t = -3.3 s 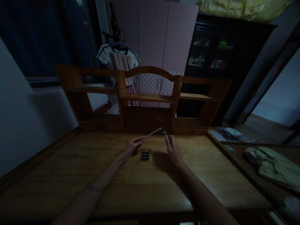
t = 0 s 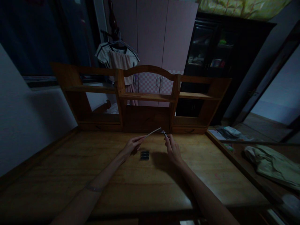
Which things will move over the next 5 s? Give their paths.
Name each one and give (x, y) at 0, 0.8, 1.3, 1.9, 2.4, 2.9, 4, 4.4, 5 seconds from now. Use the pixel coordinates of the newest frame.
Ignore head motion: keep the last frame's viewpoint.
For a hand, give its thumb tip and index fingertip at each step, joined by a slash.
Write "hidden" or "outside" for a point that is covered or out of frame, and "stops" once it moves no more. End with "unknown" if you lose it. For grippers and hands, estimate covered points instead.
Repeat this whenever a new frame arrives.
silver and black razor handle: (167, 137) (168, 144) stops
right hand: (168, 139)/(165, 141) (168, 139)/(167, 144) (167, 140)/(167, 145) (166, 140)/(168, 146) (165, 140)/(165, 146) (166, 140)/(167, 146) (166, 140)/(168, 147) (165, 140)/(167, 147) (164, 140)/(165, 148)

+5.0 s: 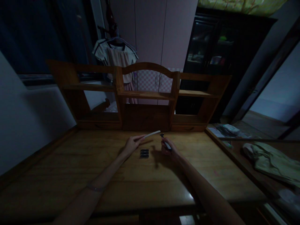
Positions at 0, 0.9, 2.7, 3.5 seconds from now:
white toothbrush: (147, 136) (143, 133) (141, 131) (138, 131)
left hand: (145, 138)/(146, 135) (140, 135)/(142, 136) (138, 134)/(138, 139) (136, 135)/(133, 141)

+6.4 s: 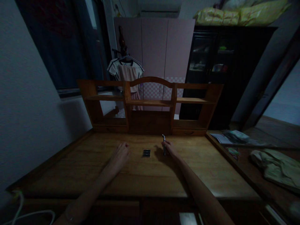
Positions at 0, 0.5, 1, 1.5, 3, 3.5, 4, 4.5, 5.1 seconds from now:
silver and black razor handle: (165, 145) (164, 145) (164, 146) (165, 145) (157, 144) stops
razor blade cartridge: (147, 151) (147, 151) (148, 150) (149, 142) (151, 143) (151, 145) stops
left hand: (129, 152)/(132, 151) (147, 156)/(146, 154) (147, 156)/(147, 152) (150, 143)/(148, 143) (149, 142)/(152, 139) (150, 144)/(153, 141) stops
right hand: (163, 143)/(163, 146) (162, 143)/(162, 146) (162, 143)/(162, 146) (161, 143)/(162, 146) (156, 144)/(157, 149) (156, 145)/(161, 151) stops

